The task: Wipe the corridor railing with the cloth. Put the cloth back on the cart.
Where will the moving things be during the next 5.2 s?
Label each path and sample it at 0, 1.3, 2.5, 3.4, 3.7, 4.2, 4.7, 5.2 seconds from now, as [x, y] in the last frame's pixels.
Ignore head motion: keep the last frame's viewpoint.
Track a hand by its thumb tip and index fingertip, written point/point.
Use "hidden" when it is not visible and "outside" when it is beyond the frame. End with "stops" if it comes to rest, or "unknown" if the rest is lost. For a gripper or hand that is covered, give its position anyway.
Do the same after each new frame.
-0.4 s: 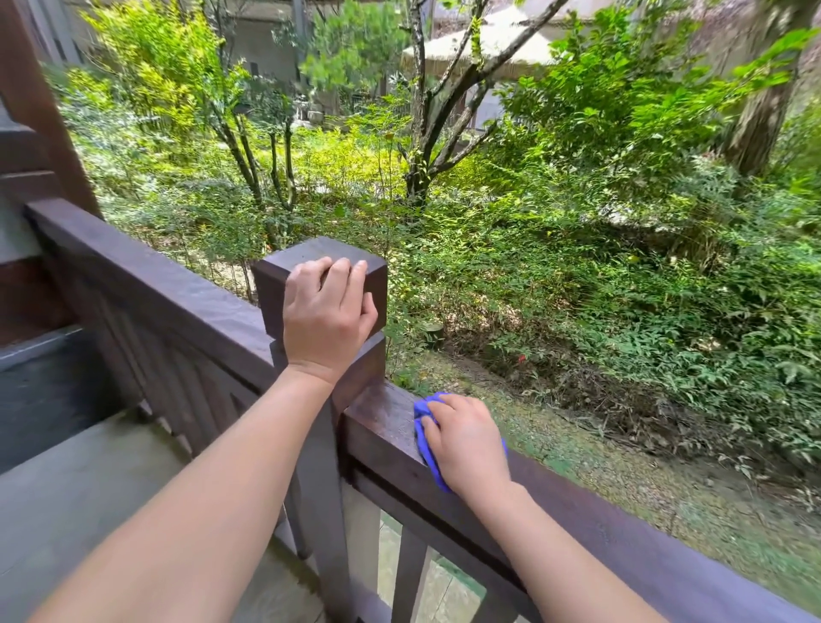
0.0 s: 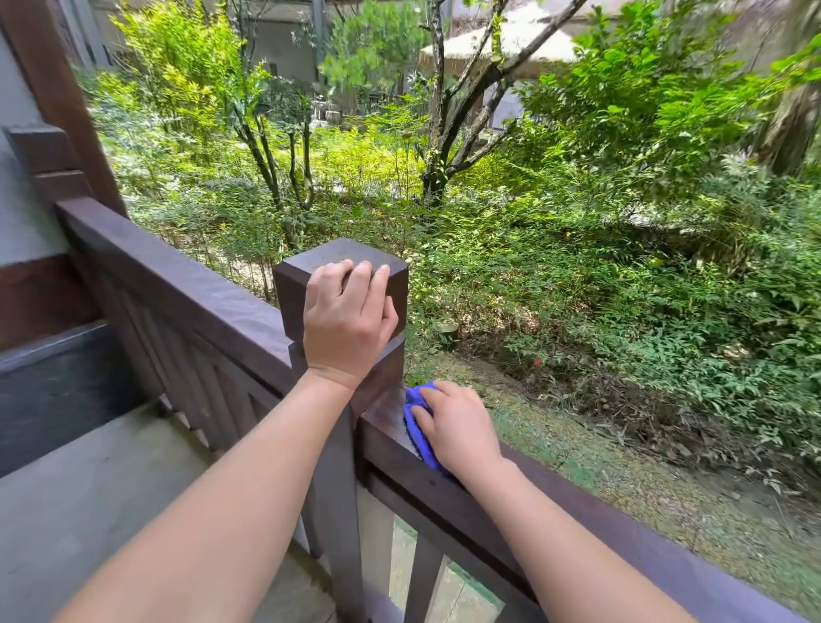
blue cloth: [422, 423] [446, 420] [663, 543] hidden hidden hidden hidden hidden
left hand: [376, 285]/[375, 265] [374, 285]/[374, 266] [521, 455]/[521, 395] outside unknown
right hand: [415, 404]/[424, 405] [449, 394]/[440, 368] [665, 538]/[645, 491] unknown

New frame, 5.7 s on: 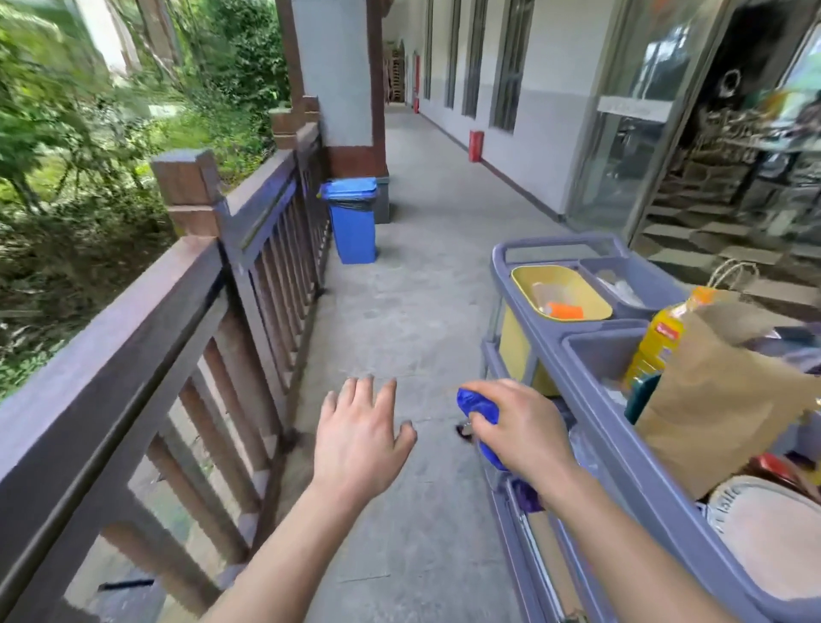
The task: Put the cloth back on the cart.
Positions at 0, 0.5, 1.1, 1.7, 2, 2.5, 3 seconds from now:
blue cloth: [482, 421] [486, 313] [562, 303] [573, 307] [571, 310] [561, 306] [557, 303]
left hand: [406, 424]/[386, 387] [439, 301]/[438, 281] [518, 283]/[521, 274] [539, 289]/[539, 292] [539, 293]/[548, 299] [541, 294]/[557, 302] [547, 293]/[563, 292]
right hand: [476, 415]/[463, 388] [482, 308]/[482, 290] [561, 299]/[571, 288] [578, 304]/[598, 302] [574, 307]/[595, 308] [548, 303]/[584, 309] [548, 294]/[589, 306]

